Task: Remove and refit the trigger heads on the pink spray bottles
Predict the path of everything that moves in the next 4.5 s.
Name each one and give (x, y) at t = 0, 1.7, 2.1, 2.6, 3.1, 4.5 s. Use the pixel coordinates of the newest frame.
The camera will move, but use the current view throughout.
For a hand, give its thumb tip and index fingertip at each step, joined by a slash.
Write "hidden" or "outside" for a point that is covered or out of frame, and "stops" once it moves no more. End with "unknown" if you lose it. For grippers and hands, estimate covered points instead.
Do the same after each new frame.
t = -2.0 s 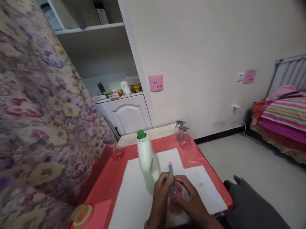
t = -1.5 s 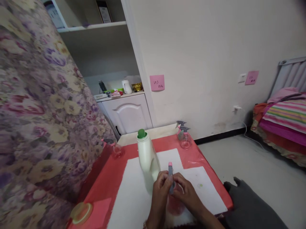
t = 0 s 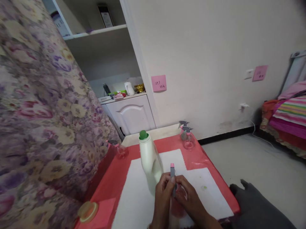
grey and pink trigger spray head: (173, 179) (172, 176) (161, 177) (159, 180) (172, 213) (134, 195)
translucent pink spray bottle body: (178, 203) hidden (177, 200) (178, 201) (186, 209) (181, 203)
left hand: (174, 177)/(175, 184) (177, 188)/(176, 181) (168, 187)/(164, 177) (165, 188)/(162, 177) (170, 222)/(173, 205) (125, 204)/(131, 194)

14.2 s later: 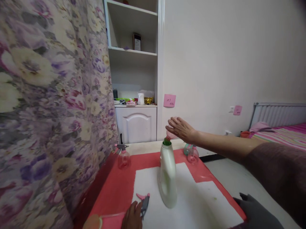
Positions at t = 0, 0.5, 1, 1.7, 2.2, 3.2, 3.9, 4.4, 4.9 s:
grey and pink trigger spray head: (144, 205) (144, 203) (145, 202) (146, 199) (164, 179) (192, 178) (193, 176) (192, 174) (194, 178)
translucent pink spray bottle body: (172, 132) (174, 131) (196, 152) (196, 200) stops
left hand: (135, 217)/(141, 204) (135, 216)/(142, 203) (135, 213)/(142, 202) (137, 211)/(141, 200) (178, 179)/(164, 177) (198, 182)/(193, 177) (199, 181)/(194, 178) (198, 181)/(195, 178) (200, 184)/(196, 181)
right hand: (177, 131)/(168, 128) (180, 130)/(170, 127) (196, 161)/(191, 146) (199, 217)/(194, 186) stops

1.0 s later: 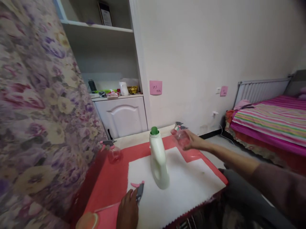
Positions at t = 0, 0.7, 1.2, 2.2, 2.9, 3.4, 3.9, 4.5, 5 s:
grey and pink trigger spray head: (139, 191) (139, 189) (148, 173) (180, 163) (181, 160) (180, 159) (182, 162) (184, 165) (183, 166)
translucent pink spray bottle body: (183, 138) (185, 180) (185, 180) (186, 180) (186, 180) (186, 179) (187, 180) (192, 182) (191, 184)
left hand: (130, 203)/(136, 191) (130, 202)/(134, 191) (162, 170)/(149, 170) (185, 166)/(181, 162) (187, 165)/(182, 162) (185, 164)/(183, 162) (187, 167)/(184, 165) (190, 170)/(186, 168) (189, 173)/(185, 170)
right hand: (183, 147)/(178, 133) (189, 193)/(184, 168) (188, 191)/(184, 168) (188, 193)/(183, 167) (188, 192)/(183, 167) (187, 193)/(183, 167) (188, 193)/(183, 167) (193, 194)/(186, 167) (193, 194)/(187, 168)

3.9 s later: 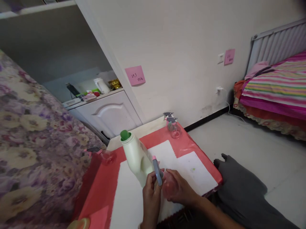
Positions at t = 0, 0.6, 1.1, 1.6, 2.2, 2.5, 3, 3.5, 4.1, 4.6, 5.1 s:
grey and pink trigger spray head: (157, 171) (161, 173) (160, 174) (162, 176) (164, 176) (163, 175) (164, 176) (163, 176) (164, 176) (162, 176) (160, 176)
translucent pink spray bottle body: (169, 185) (173, 188) (173, 190) (170, 198) stops
left hand: (162, 177)/(161, 173) (167, 180)/(164, 175) (165, 183)/(164, 178) (166, 187)/(165, 177) (166, 188)/(163, 174) (166, 188)/(162, 173) (166, 189)/(161, 172) (166, 189)/(161, 172) (166, 189)/(161, 172) (167, 189)/(162, 172) (158, 185)/(161, 176)
right hand: (169, 200)/(166, 171) (172, 203)/(168, 171) (173, 203)/(169, 173) (166, 189)/(163, 179) (166, 186)/(163, 183) (168, 185)/(164, 184) (166, 186)/(164, 187) (166, 186)/(165, 189) (167, 186)/(166, 190) (167, 187)/(166, 188) (162, 188)/(164, 188)

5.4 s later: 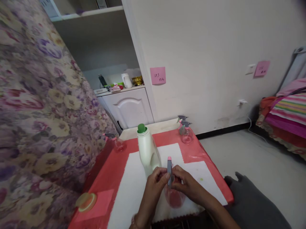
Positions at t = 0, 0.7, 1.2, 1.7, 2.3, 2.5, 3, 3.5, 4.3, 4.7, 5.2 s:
left hand: (171, 174)/(172, 175) (172, 170)/(169, 177) (172, 171)/(169, 179) stops
right hand: (170, 186)/(171, 186) (171, 186)/(173, 185) (169, 183)/(170, 182) stops

